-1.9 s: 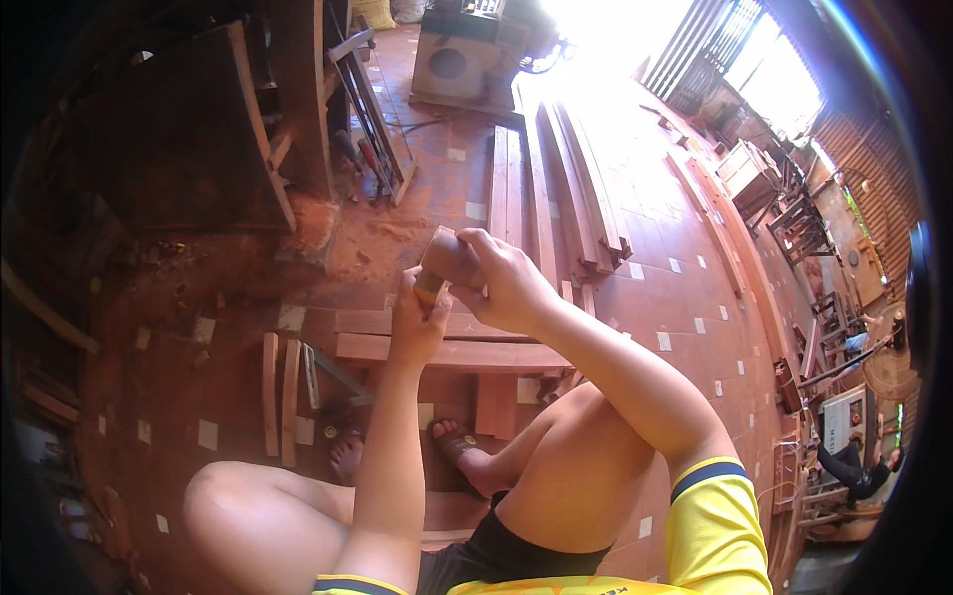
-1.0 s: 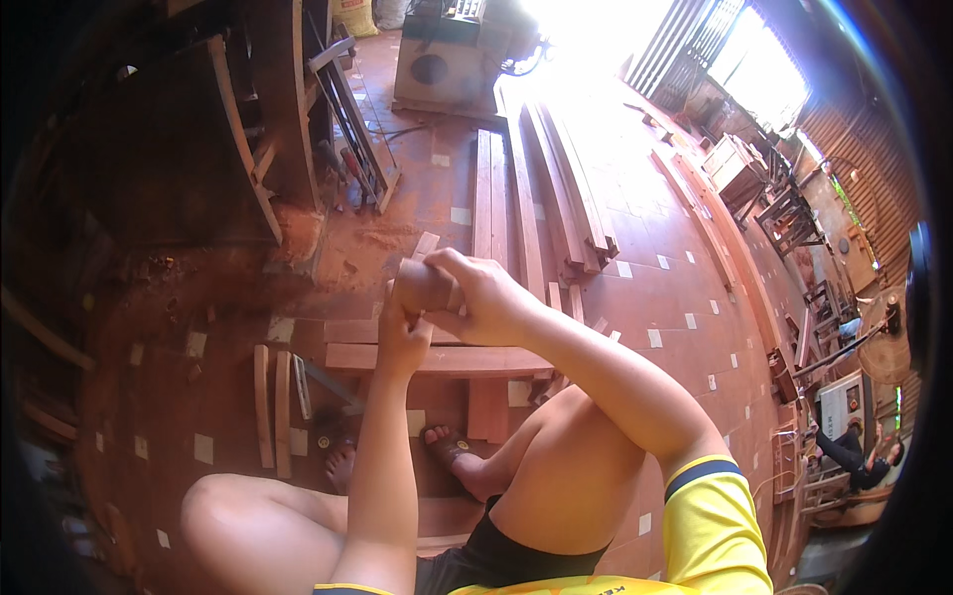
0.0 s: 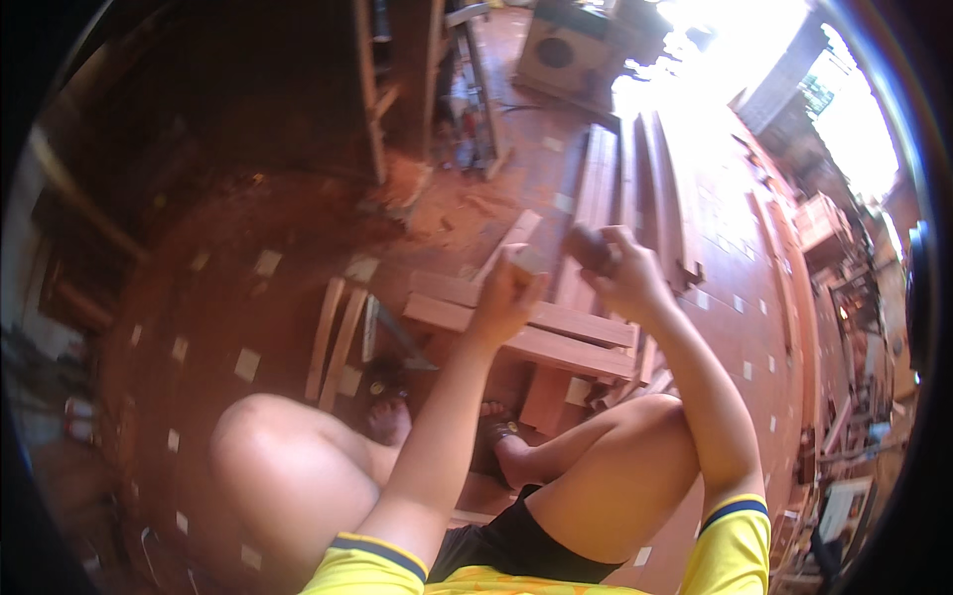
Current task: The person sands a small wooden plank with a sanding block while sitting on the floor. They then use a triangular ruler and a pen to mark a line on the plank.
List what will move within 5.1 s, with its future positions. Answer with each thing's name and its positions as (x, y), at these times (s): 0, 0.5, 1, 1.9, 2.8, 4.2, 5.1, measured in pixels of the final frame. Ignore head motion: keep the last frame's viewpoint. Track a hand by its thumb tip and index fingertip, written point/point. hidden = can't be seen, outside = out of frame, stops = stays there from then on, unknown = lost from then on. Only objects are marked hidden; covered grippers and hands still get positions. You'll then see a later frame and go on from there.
cylindrical sanding block: (590, 250) (666, 225) (494, 515) (491, 432) (594, 474) (627, 456) (578, 349)
small wooden plank: (523, 271) (505, 288) (453, 297) (504, 401) (340, 370) (345, 353) hidden
small wooden plank: hidden hidden hidden hidden hidden (642, 415) (500, 251)
left hand: (546, 276)/(529, 251) (439, 240)/(432, 230) (290, 272)/(285, 243) (491, 192)/(455, 185) (335, 349)/(324, 338) (298, 317)/(294, 302) (491, 244)/(526, 288)
right hand: (585, 271)/(599, 233) (657, 255)/(668, 216) (490, 533)/(509, 508) (495, 454)/(503, 428) (584, 465)/(586, 468) (628, 446)/(621, 440) (550, 370)/(523, 335)

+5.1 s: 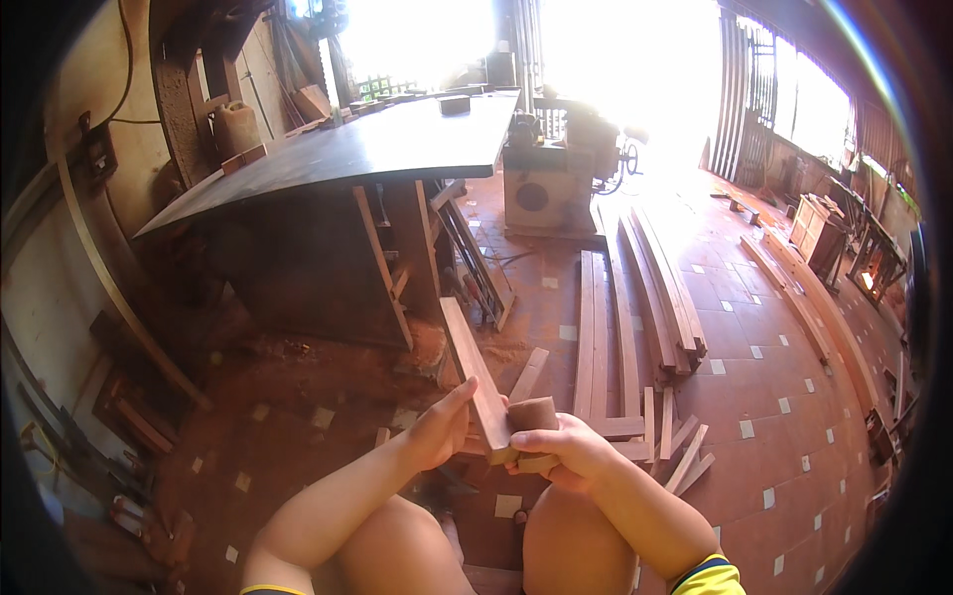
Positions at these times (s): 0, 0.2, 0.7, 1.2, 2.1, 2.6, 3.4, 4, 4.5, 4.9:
cylindrical sanding block: (533, 425) (523, 430) (561, 426) (570, 426) (572, 422) (548, 410) (668, 432) (735, 464) (667, 578) hidden
small wooden plank: (476, 378) (462, 369) (475, 367) (504, 385) (514, 373) (475, 360) (491, 364) (474, 388) (427, 404) (475, 411)
blue pen: (624, 553) (624, 553) (624, 553) (624, 553) (624, 553) (624, 553) (624, 553) (624, 553) (624, 553) (630, 532)
left hand: (471, 375)/(508, 400) (473, 388)/(493, 404) (470, 421)/(472, 413) (486, 439)/(488, 424) (470, 434)/(458, 405) (445, 426)/(445, 379) (453, 422)/(467, 362) (431, 440)/(431, 399) (394, 444)/(402, 413) (422, 438)/(434, 406)
right hand: (511, 439)/(500, 426) (500, 449)/(499, 429) (528, 446)/(548, 419) (536, 446)/(555, 416) (536, 442)/(557, 410) (525, 435)/(548, 395) (632, 444)/(642, 415) (726, 453)/(728, 438) (660, 572)/(667, 580) (640, 564)/(663, 559)

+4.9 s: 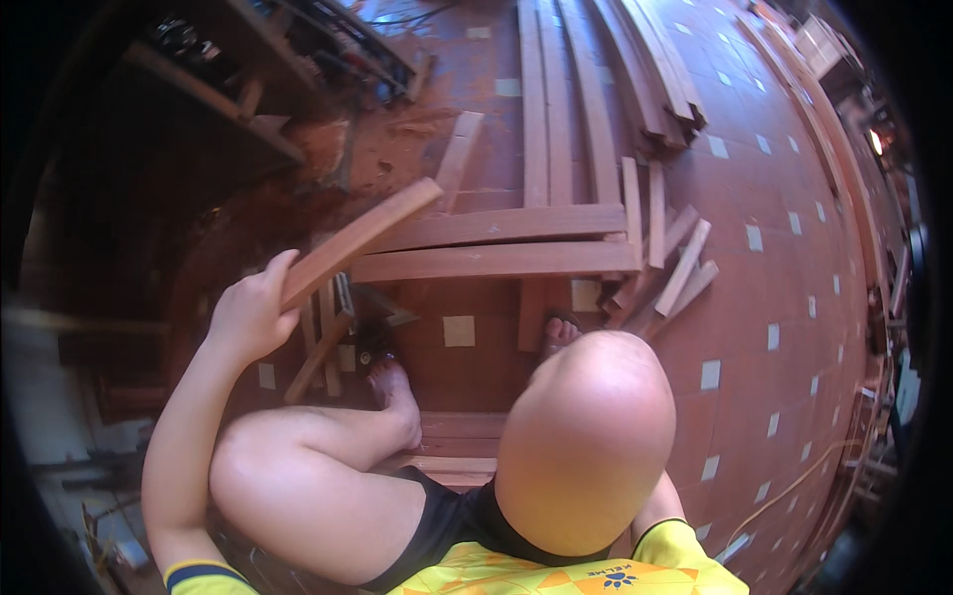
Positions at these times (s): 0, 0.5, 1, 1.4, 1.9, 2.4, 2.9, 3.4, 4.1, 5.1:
small wooden plank: (354, 241) (408, 272) (425, 249) (389, 251) (408, 254) (406, 253) (418, 256) (424, 258) (399, 255) (399, 255)
blue pen: (628, 365) (629, 330) (629, 290) (500, 230) (498, 234) (497, 235) (507, 265) (493, 266) (458, 230) (399, 219)
metal triangular ruler: (368, 305) (368, 305) (368, 305) (368, 305) (370, 311) (305, 269) (370, 283) (388, 288) (399, 282) (399, 281)
left hand: (292, 308)/(292, 258) (355, 290)/(361, 267) (382, 259)/(365, 230) (367, 329)/(364, 323) (364, 325)/(352, 327) (292, 283)/(284, 280) (346, 299)/(341, 300) (367, 304)/(357, 306) (379, 286)/(375, 290) (372, 273)/(378, 292)
right hand: (631, 395)/(657, 392) (629, 397)/(637, 387) (629, 301)/(625, 298) (492, 256)/(480, 233) (488, 261)/(472, 224) (482, 259)/(479, 237) (495, 283)/(503, 269) (482, 289)/(501, 272) (455, 240)/(470, 243) (385, 234)/(390, 230)

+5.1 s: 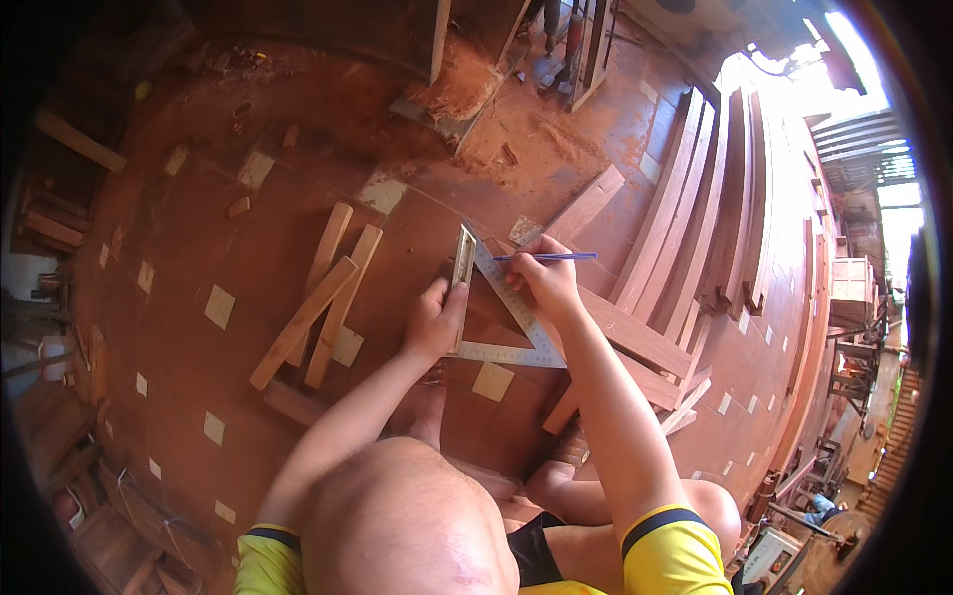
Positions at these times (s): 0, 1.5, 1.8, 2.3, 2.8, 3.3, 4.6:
blue pen: (545, 257) (537, 270) (534, 272) (534, 272) (532, 273) (533, 272) (541, 271)

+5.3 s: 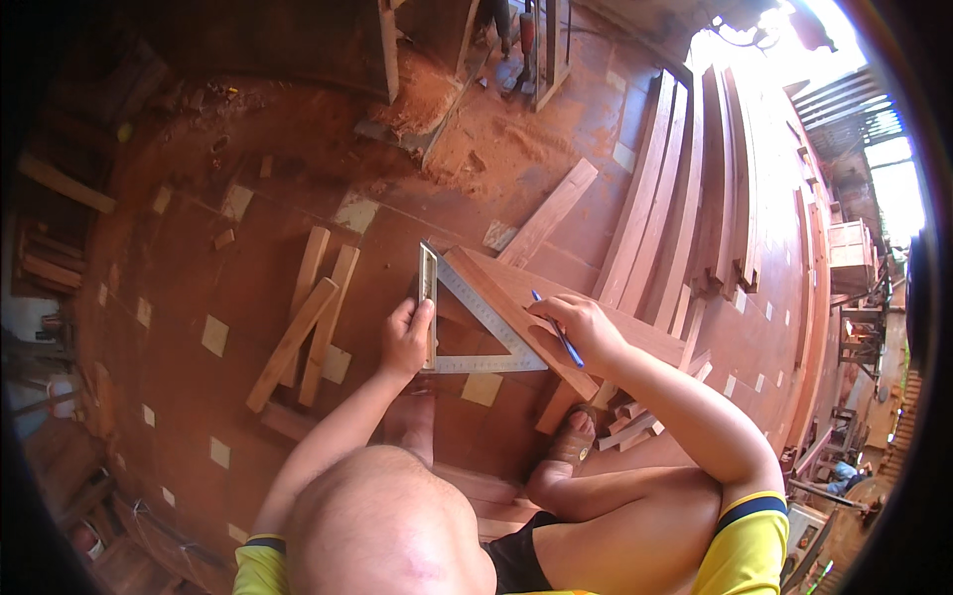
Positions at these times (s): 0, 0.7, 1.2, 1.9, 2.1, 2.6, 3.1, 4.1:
blue pen: (557, 327) (507, 279) (514, 278) stops
right hand: (531, 328)/(533, 315) (475, 276)/(473, 275) (483, 273)/(479, 273) (482, 271)/(478, 274) (483, 270)/(478, 274) (477, 277)/(479, 280) (475, 282)/(485, 286) (479, 280)/(488, 286)

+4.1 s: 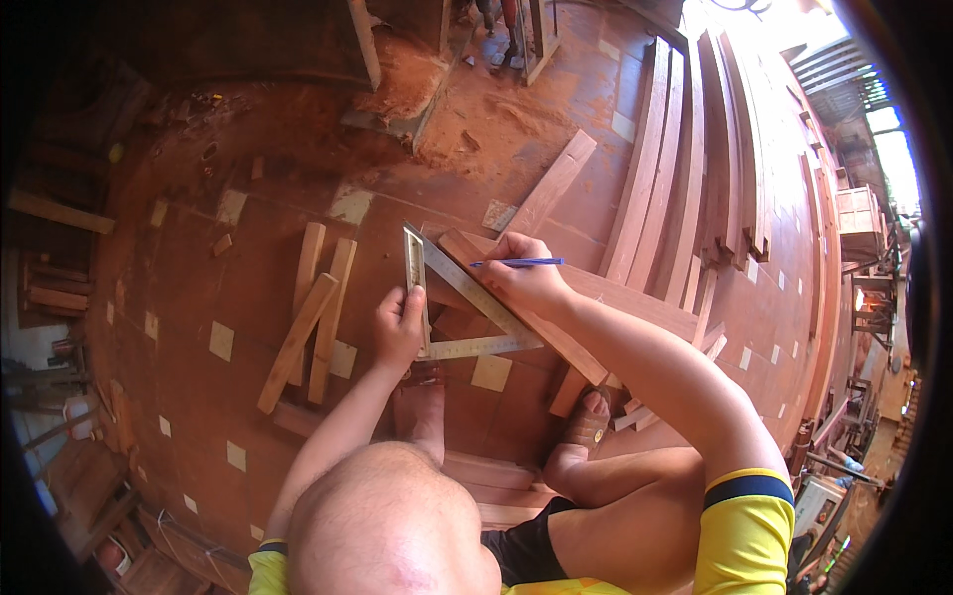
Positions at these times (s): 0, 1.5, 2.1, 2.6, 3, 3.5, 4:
blue pen: (518, 262) (523, 269) (522, 270) (521, 272) (525, 269) (534, 274) (533, 274)
right hand: (480, 264)/(490, 269) (488, 276)/(500, 275) (486, 276)/(500, 276) (487, 275)/(499, 276) (491, 275)/(503, 277) (501, 283)/(515, 284) (499, 283)/(514, 284)

